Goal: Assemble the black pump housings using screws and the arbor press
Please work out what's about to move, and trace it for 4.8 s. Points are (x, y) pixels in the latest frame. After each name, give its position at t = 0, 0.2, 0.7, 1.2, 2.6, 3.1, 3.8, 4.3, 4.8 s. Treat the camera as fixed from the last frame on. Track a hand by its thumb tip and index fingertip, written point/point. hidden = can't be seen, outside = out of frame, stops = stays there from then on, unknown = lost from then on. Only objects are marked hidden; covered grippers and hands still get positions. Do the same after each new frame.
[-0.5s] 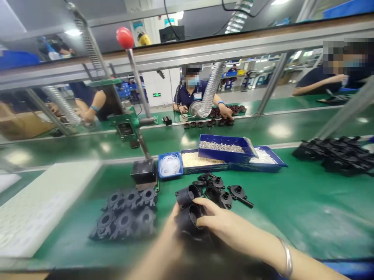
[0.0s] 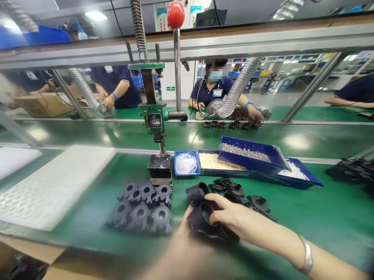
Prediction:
black pump housing: hidden hidden (207, 199) (202, 192) (210, 203) (212, 206) (194, 197) (193, 196) (190, 194)
black pump housing: hidden hidden hidden (204, 217) (214, 234) (217, 236) (191, 223) (191, 220) hidden
black pump housing: (198, 193) (193, 197) (189, 199) (220, 201) hidden (231, 214) (223, 206) (220, 206) (225, 207)
black pump housing: (203, 218) (198, 217) (194, 219) (228, 226) hidden (254, 250) (240, 235) stops
left hand: (207, 224)/(209, 208) (211, 273)/(217, 247) (168, 227)/(173, 204) (177, 227)/(179, 198) (206, 227)/(205, 193) (205, 232)/(208, 191) (182, 215)/(201, 192) (185, 211)/(199, 192) (222, 226)/(224, 209)
right hand: (228, 220)/(213, 225) (217, 216)/(206, 219) (213, 217)/(201, 221) (216, 217)/(213, 207) unknown

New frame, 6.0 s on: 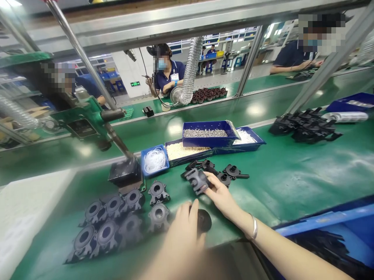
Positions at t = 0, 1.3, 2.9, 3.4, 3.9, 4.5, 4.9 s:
black pump housing: (157, 191) (157, 191) hidden hidden hidden (152, 192) (150, 191)
black pump housing: (198, 181) (200, 186) hidden hidden hidden (172, 188) (172, 188)
black pump housing: (202, 221) (201, 222) hidden hidden (178, 211) stops
left hand: (199, 232)/(198, 202) (212, 243)/(193, 201) unknown

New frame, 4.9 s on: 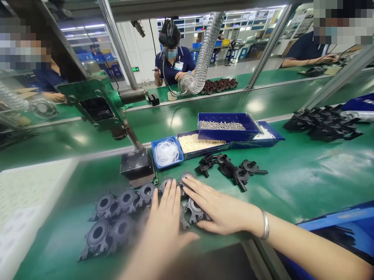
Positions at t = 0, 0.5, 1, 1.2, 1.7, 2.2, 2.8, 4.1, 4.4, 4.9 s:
black pump housing: (182, 216) (182, 214) (177, 211) stops
bunch of white O-rings: hidden hidden (165, 150) (166, 147) (166, 143) (147, 178) (132, 185) (116, 191) (107, 197) (98, 202)
left hand: (194, 232)/(180, 189) (192, 225)/(178, 186) (186, 219)/(176, 186) (174, 210)/(165, 187) (153, 204)/(144, 177) (147, 177)/(145, 163) (126, 188)/(128, 173) (119, 187)/(115, 176) (112, 192)/(111, 179) (103, 198)/(108, 187)
right hand: (201, 223)/(185, 189) (196, 229)/(179, 188) (173, 153)/(166, 147) (170, 151)/(168, 149) (167, 138)/(169, 138) (142, 179)/(151, 178) (132, 183)/(132, 183) (110, 184)/(121, 183) (93, 186)/(111, 188) (86, 195)/(107, 195)

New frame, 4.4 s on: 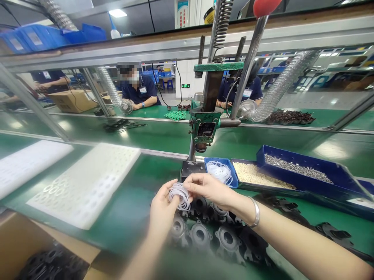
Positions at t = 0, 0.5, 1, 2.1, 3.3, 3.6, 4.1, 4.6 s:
bunch of white O-rings: (179, 196) (172, 196) (156, 201) (159, 222) (164, 211) (167, 213) (160, 218) (174, 228)
white O-ring: hidden hidden (173, 193) (162, 196) stops
left hand: (180, 193)/(176, 181) (170, 194)/(173, 186) (152, 199)/(155, 190) (152, 213)/(161, 214) (157, 208)/(167, 203) (158, 211)/(169, 201) (154, 214)/(165, 208) (166, 221)/(177, 221)
right hand: (182, 185)/(185, 190) (176, 189)/(180, 194) (173, 184)/(175, 186) (166, 194)/(154, 189) (173, 203)/(177, 204) (177, 207)/(179, 208) (183, 195)/(185, 200) (184, 194)/(185, 198)

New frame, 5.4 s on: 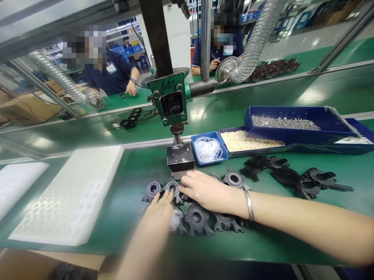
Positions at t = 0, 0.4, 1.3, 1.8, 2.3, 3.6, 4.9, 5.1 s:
bunch of white O-rings: (175, 219) (170, 214) (180, 215) (195, 221) (196, 221) (197, 203) (220, 216) (221, 217)
white O-ring: hidden hidden hidden hidden hidden (205, 191) (212, 185) (212, 184)
left hand: (167, 212)/(176, 207) (161, 211)/(173, 204) (168, 211)/(182, 201) (183, 213)/(197, 211) (185, 212)/(196, 214) (187, 202)/(199, 190) (210, 205)/(216, 209) (212, 206)/(216, 210)
right hand: (190, 192)/(182, 190) (184, 192)/(175, 190) (193, 178)/(197, 183) (196, 178)/(199, 182) (199, 184)/(188, 180) (214, 186)/(218, 188) (224, 183)/(213, 178) (233, 191)/(223, 185)

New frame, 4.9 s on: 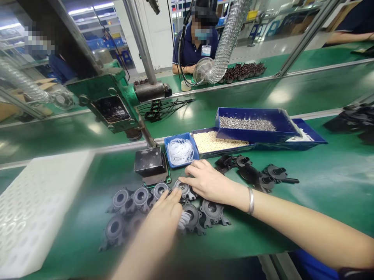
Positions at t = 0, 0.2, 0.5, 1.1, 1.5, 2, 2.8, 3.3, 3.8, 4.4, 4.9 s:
bunch of white O-rings: (183, 220) (184, 220) (182, 216) (180, 203) (205, 214) (208, 214) (212, 214) (158, 218) (78, 270) (102, 276) (108, 269)
white O-ring: hidden hidden hidden (203, 189) (201, 181) (202, 181) (198, 180) (198, 175) stops
white O-ring: hidden hidden hidden hidden hidden hidden hidden (157, 213) (112, 229) (106, 231) (110, 228)
left hand: (174, 210)/(182, 212) (176, 211)/(181, 214) (170, 211)/(182, 206) (167, 205)/(181, 191) (195, 205)/(202, 205) (195, 207)/(203, 205) (201, 207)/(203, 200) (149, 217)/(161, 212) (71, 277)/(88, 249) (100, 265)/(109, 254) (102, 263)/(114, 249)
right hand: (190, 185)/(181, 180) (197, 193)/(190, 187) (194, 198)/(184, 195) (203, 179)/(212, 185) (206, 174)/(211, 177) (215, 179)/(203, 174) (218, 189)/(204, 184) (161, 215)/(167, 214) (112, 218)/(122, 219) (114, 220)/(103, 222) (126, 232)/(120, 228)

